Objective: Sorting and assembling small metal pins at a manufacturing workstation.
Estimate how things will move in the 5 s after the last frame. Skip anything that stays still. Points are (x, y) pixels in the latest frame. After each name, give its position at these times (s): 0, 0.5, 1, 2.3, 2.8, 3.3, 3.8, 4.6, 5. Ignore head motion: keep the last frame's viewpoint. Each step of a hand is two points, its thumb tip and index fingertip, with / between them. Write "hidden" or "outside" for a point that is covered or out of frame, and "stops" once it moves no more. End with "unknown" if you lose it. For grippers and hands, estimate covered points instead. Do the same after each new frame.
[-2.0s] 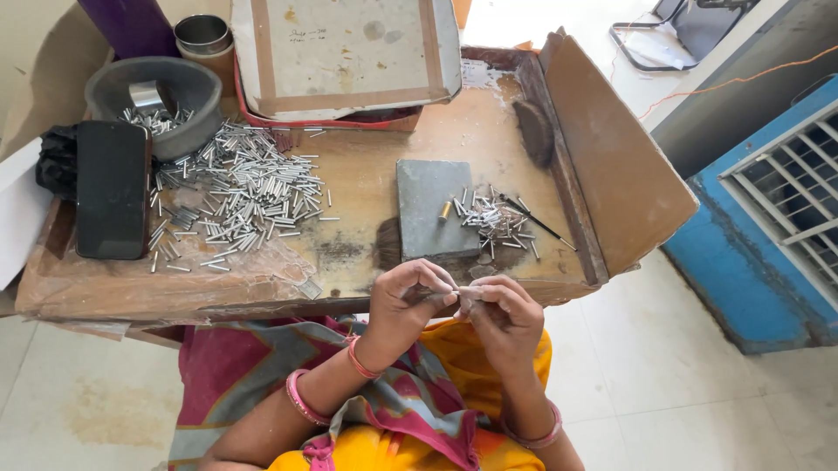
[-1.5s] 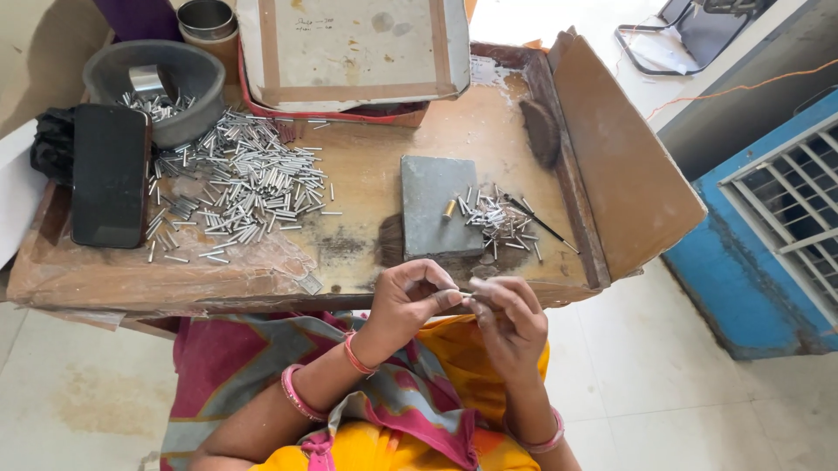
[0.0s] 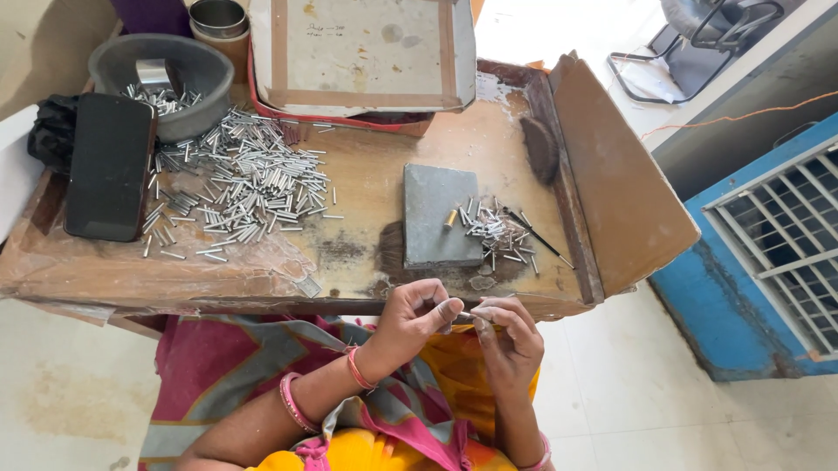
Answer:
left hand: (458, 304)/(441, 319) (459, 309)/(448, 314) (461, 309)/(449, 316) (467, 315)/(448, 323) (465, 318)/(447, 319) (461, 312)/(451, 322) (464, 313)/(464, 330) (465, 319)/(466, 310) (459, 320)/(462, 313)

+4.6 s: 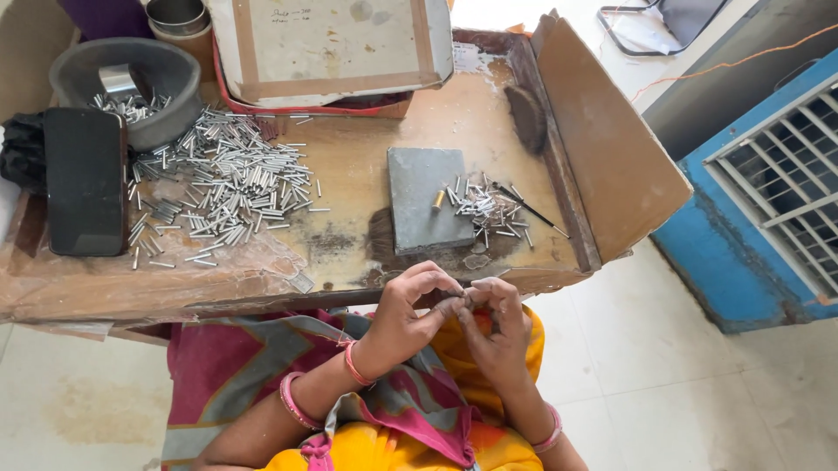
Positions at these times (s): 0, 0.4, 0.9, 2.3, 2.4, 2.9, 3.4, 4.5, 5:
small silver metal pin: (463, 296) (458, 297) (462, 304) hidden hidden hidden (396, 289) hidden hidden
left hand: (457, 303)/(457, 294) (451, 305)/(453, 298) (454, 306)/(458, 308) (359, 312)/(357, 302) (368, 319)/(368, 308) (378, 302)/(376, 282) (385, 298)/(387, 263) (379, 297)/(380, 282) (408, 265)/(410, 242)
right hand: (460, 307)/(479, 284) (469, 305)/(472, 294) (469, 303)/(473, 299) (407, 286)/(409, 282) (397, 281)/(399, 273) (406, 286)/(395, 267) (410, 297)/(407, 286) unknown

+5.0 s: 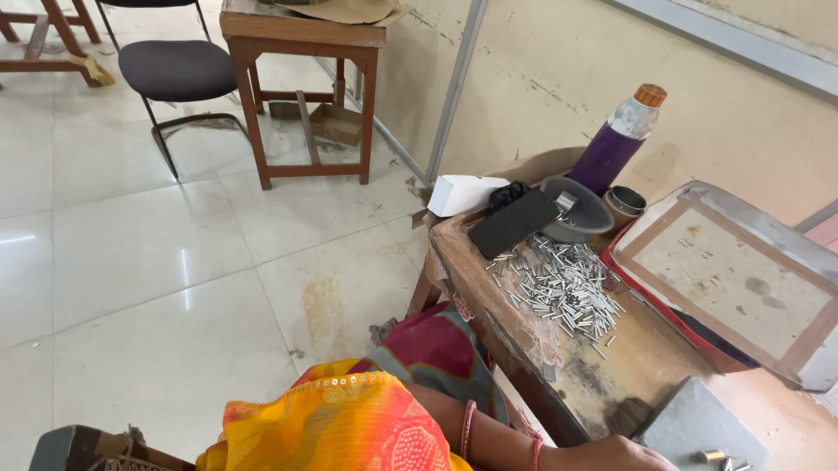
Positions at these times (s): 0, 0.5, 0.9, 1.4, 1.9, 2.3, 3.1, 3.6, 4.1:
small silver metal pin: hidden hidden outside (707, 438) (695, 427) (693, 452) outside hidden hidden
left hand: outside outside outside (701, 438)/(699, 438) (681, 419)/(684, 425) (660, 457)/(670, 448) outside (658, 451)/(662, 449) outside

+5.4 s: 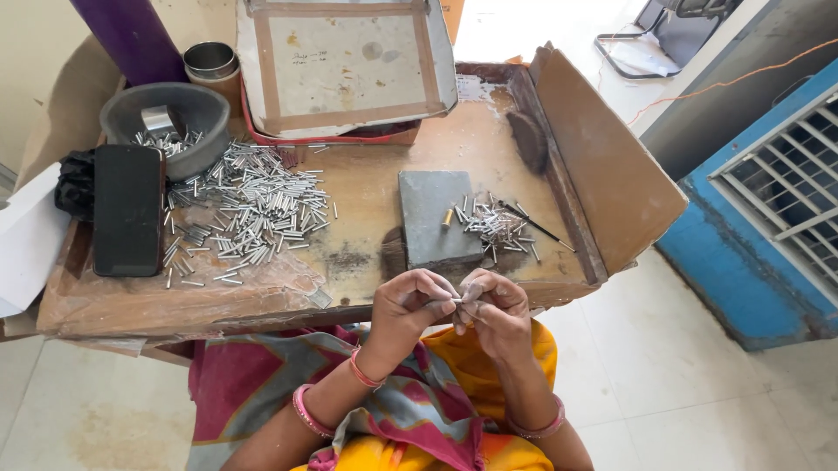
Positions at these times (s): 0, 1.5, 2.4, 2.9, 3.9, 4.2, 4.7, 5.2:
small silver metal pin: (457, 300) (469, 307) (475, 308) (451, 267) hidden hidden (423, 280) (433, 279)
left hand: (451, 304)/(444, 300) (464, 306)/(457, 306) (473, 309)/(460, 308) (439, 262)/(432, 269) (390, 248)/(392, 241) (395, 264)/(393, 254) (418, 291)/(426, 272) (429, 287)/(424, 284)
right hand: (476, 305)/(473, 298) (480, 312)/(479, 304) (480, 310)/(484, 306) (461, 270)/(460, 262) (406, 264)/(405, 254) (406, 263)/(404, 254) (439, 284)/(436, 280) (432, 305)/(435, 286)

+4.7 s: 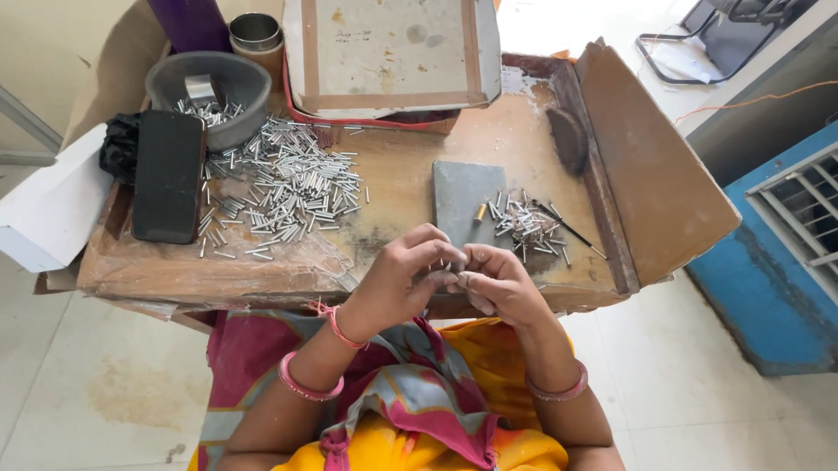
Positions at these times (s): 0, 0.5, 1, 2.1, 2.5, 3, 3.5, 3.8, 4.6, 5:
left hand: (445, 277)/(455, 258) (455, 275)/(451, 271) (365, 219)/(373, 202) (465, 293)/(474, 276) (475, 296)/(480, 289) (483, 300)/(475, 296) (483, 295)/(475, 289) stops
right hand: (465, 272)/(461, 268) (457, 292)/(462, 273) (475, 283)/(473, 273) (487, 284)/(482, 278) (504, 298)/(497, 291) (507, 298)/(503, 292) (496, 298)/(498, 273) (505, 297)/(503, 281) (499, 298)/(504, 291) (492, 301)/(518, 269)

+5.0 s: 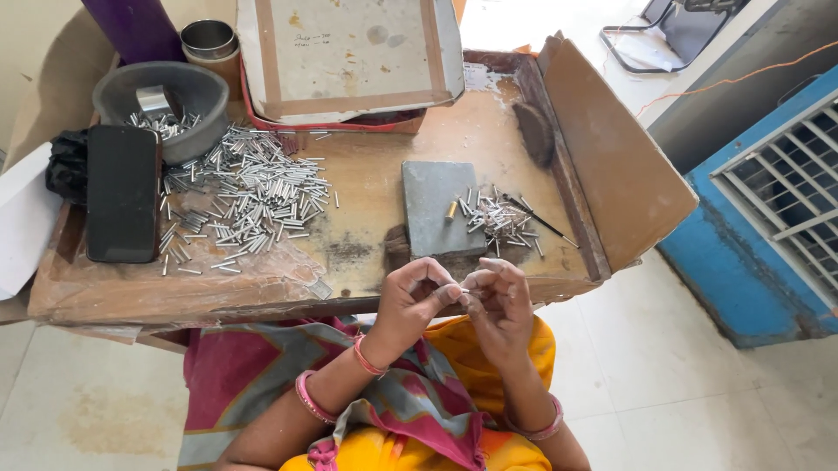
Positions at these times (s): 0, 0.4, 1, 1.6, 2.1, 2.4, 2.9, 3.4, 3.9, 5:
small silver metal pin: (465, 290) (464, 289) (463, 291) (490, 309) hidden hidden hidden (418, 205) hidden (435, 260)
left hand: (457, 287)/(450, 288) (459, 289)/(448, 287) (456, 288)/(447, 291) (476, 305)/(468, 300) unknown
right hand: (466, 298)/(489, 265) (468, 297)/(493, 258) (474, 296)/(475, 288) (508, 319)/(513, 315) unknown

